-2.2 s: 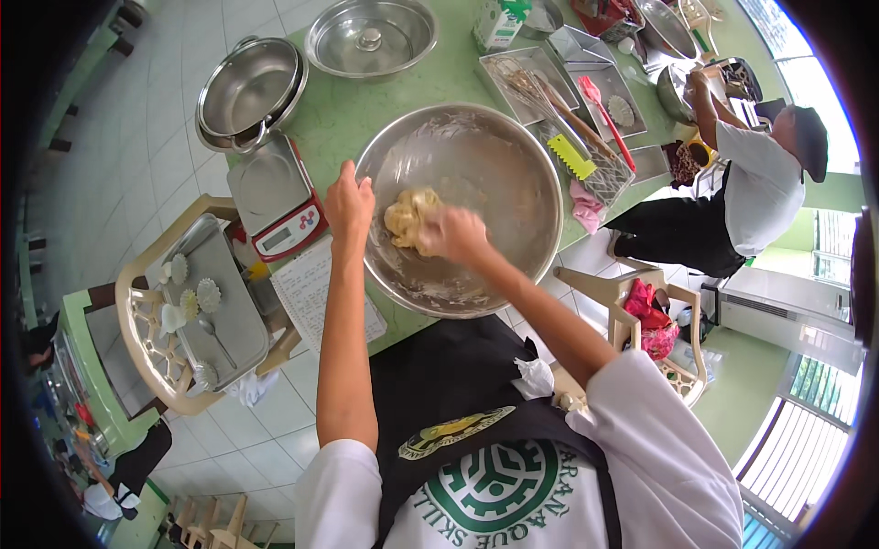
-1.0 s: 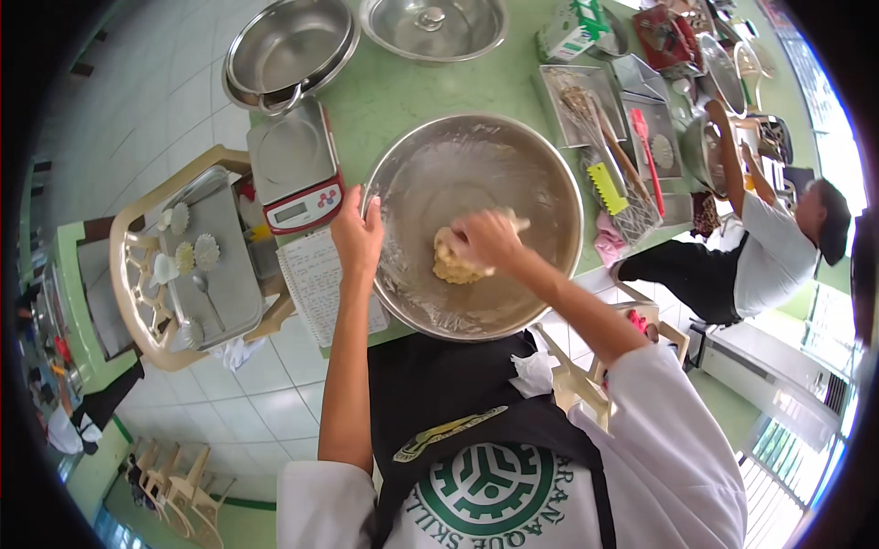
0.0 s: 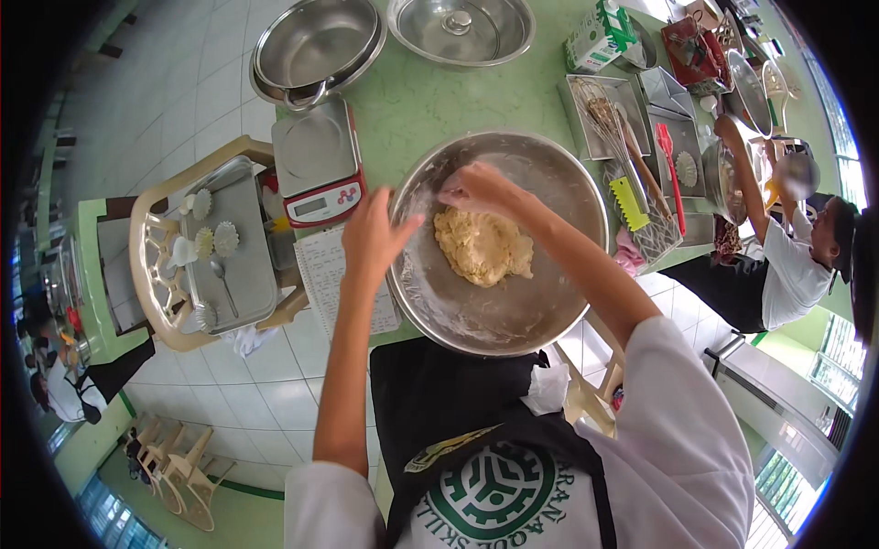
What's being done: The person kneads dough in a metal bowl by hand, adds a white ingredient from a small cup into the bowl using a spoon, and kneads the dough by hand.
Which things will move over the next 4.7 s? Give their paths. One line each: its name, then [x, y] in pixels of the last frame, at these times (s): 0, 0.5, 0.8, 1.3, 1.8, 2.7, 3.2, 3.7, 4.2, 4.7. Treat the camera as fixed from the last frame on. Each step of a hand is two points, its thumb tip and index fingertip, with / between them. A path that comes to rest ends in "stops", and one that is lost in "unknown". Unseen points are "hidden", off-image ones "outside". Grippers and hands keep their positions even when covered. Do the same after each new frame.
lump of yellow dough: [482, 244] [488, 267] [476, 250] [478, 242] [464, 258] [483, 244] [499, 261] [472, 223] [458, 236] [467, 229]
large steel mixing bowl: [497, 243] [493, 243] [498, 245] [502, 246] [503, 250] [501, 231] [510, 243] [503, 246] [495, 234] [504, 226]
left hand: [415, 203]/[394, 187] [411, 184]/[402, 173] [421, 185]/[408, 176] [421, 183]/[408, 174] [425, 187]/[413, 177] [428, 160]/[420, 137] [438, 176]/[427, 164] [426, 184]/[416, 167] [404, 220]/[388, 210] [418, 182]/[406, 174]
right hand: [443, 197]/[450, 194] [480, 276]/[497, 284] [452, 233]/[463, 243] [499, 195]/[498, 190] [457, 254]/[463, 260] [492, 270]/[491, 269] [500, 262]/[506, 276] [475, 218]/[474, 228] [471, 174]/[471, 190] [458, 258]/[468, 257]

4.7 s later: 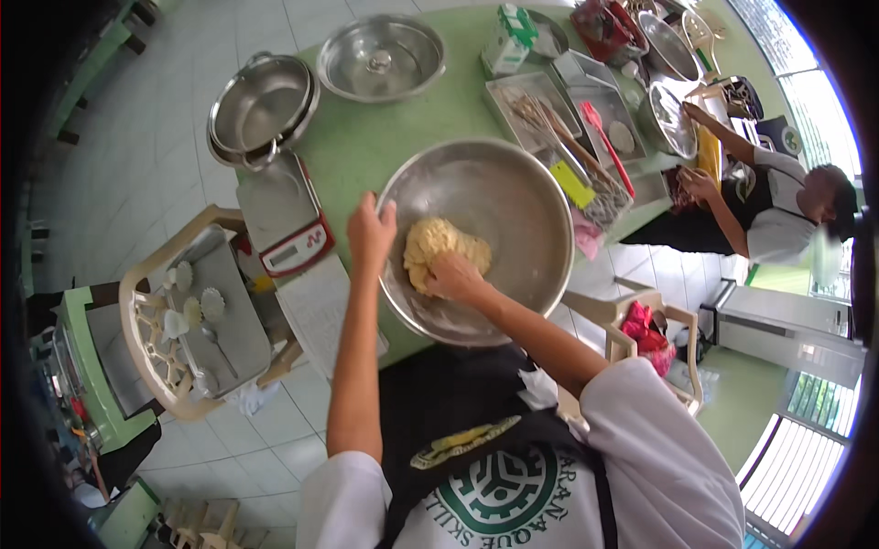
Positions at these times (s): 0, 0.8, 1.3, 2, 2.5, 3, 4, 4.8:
lump of yellow dough: [442, 251] [448, 238] [448, 244] [462, 233] [481, 258] [456, 237] [454, 261] [444, 244]
left hand: [390, 217]/[379, 211] [394, 217]/[379, 206] [393, 223]/[376, 211] [405, 212]/[395, 199] [400, 210]/[395, 198] [403, 218]/[393, 204] [398, 231]/[382, 218] [387, 233]/[372, 216]
right hand: [439, 279]/[448, 277] [411, 230]/[419, 221] [440, 237]/[451, 239] [454, 181]/[458, 185] [475, 254]/[493, 261] [432, 221]/[452, 236] [452, 262]/[463, 273] [475, 203]/[474, 200]

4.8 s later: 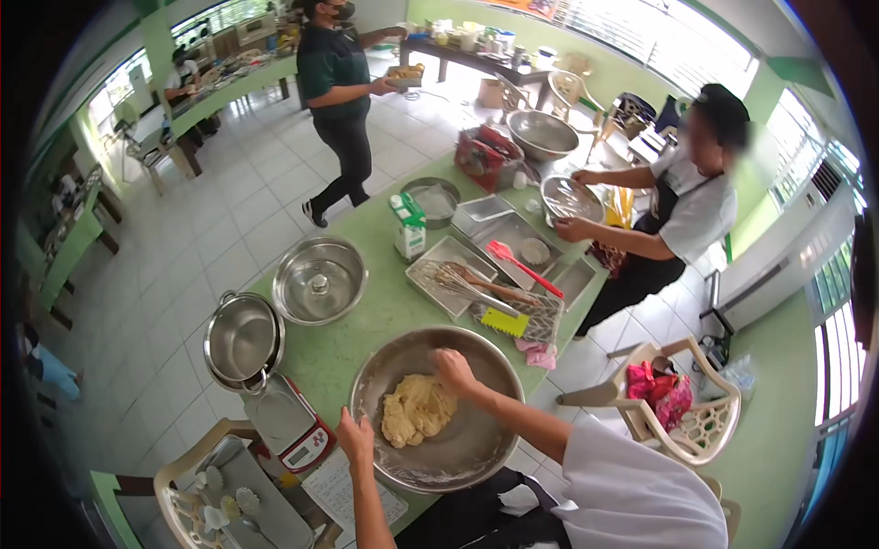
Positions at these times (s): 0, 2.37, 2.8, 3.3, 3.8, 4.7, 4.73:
lump of yellow dough: [418, 409] [442, 419] [417, 411] [402, 417] [431, 407] [416, 417] [416, 418]
large steel mixing bowl: [437, 408] [438, 409] [435, 409] [409, 410] [428, 398] [440, 400] [438, 402]
left hand: [367, 416]/[351, 407] [370, 400]/[356, 397] [367, 400]/[352, 395] [342, 406]/[322, 401] [344, 405]/[329, 405] [360, 399]/[343, 391] [360, 399]/[343, 391]
right hand: [427, 367]/[427, 365] [430, 428]/[444, 439] [410, 409]/[415, 415] [381, 412]/[378, 405] [384, 410]/[390, 412] [427, 438]/[428, 426] [431, 445]/[434, 435]

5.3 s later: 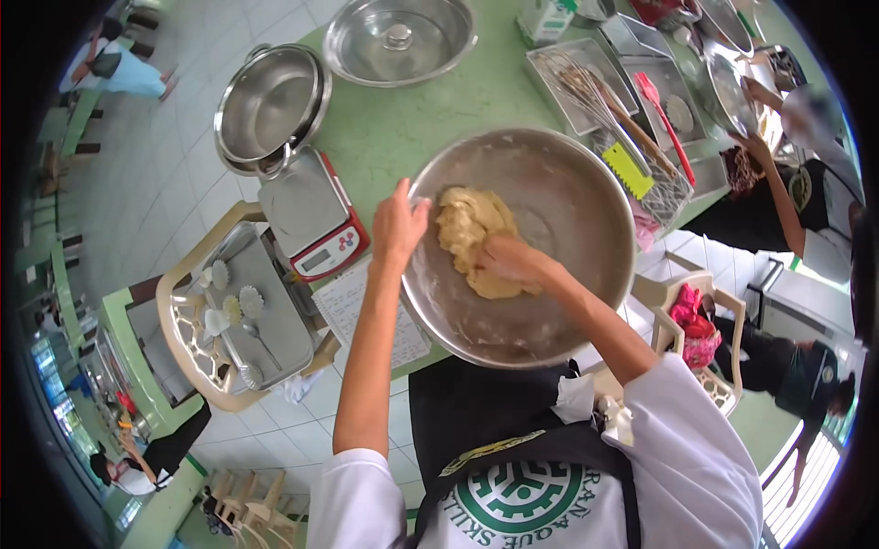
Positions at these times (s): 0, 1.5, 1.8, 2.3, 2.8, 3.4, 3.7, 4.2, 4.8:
lump of yellow dough: [481, 239] [489, 235] [487, 249] [484, 276] [487, 237] [486, 230] [489, 237] [476, 240] [480, 254]
left hand: [423, 201]/[404, 183] [421, 213]/[405, 201] [417, 220]/[397, 206] [421, 212]/[402, 194] [441, 193]/[426, 174] [416, 228]/[392, 211] [408, 222]/[394, 215] [412, 217]/[398, 223] [411, 219]/[395, 222]
right hand: [476, 256]/[481, 262] [480, 235]/[487, 253] [485, 246]/[488, 259] [500, 273]/[508, 281] [484, 221]/[487, 230] [450, 180]/[453, 183] [493, 251]/[504, 255] [463, 271]/[469, 270] [455, 227]/[452, 227]

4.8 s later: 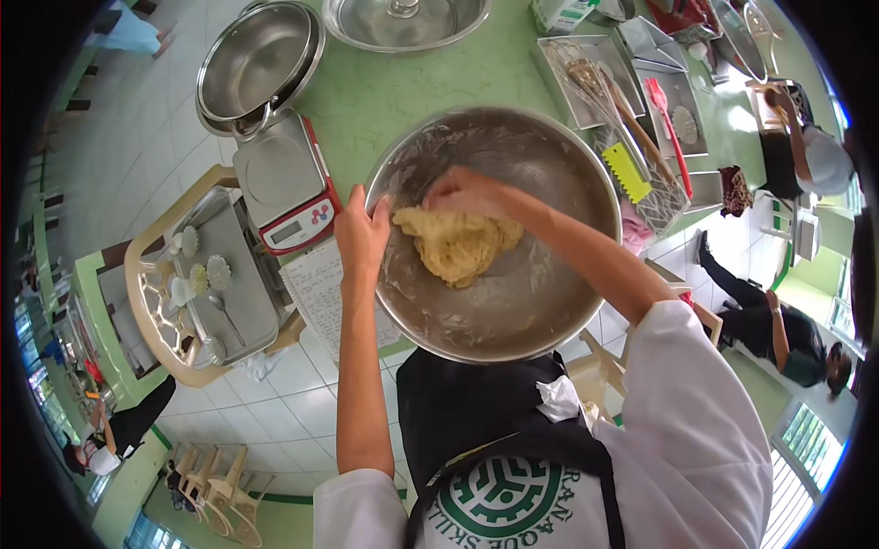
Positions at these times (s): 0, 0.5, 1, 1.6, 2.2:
lump of yellow dough: [459, 240] [470, 241] [455, 230] [471, 244] [473, 230]
left hand: [389, 196]/[371, 198] [397, 187]/[383, 187] [392, 197]/[377, 197] [400, 194]/[385, 192] [409, 168]/[396, 153]
right hand: [434, 209]/[432, 209] [485, 232]/[487, 249] [462, 204]/[469, 207] [484, 230]/[485, 241] [427, 215]/[435, 217]

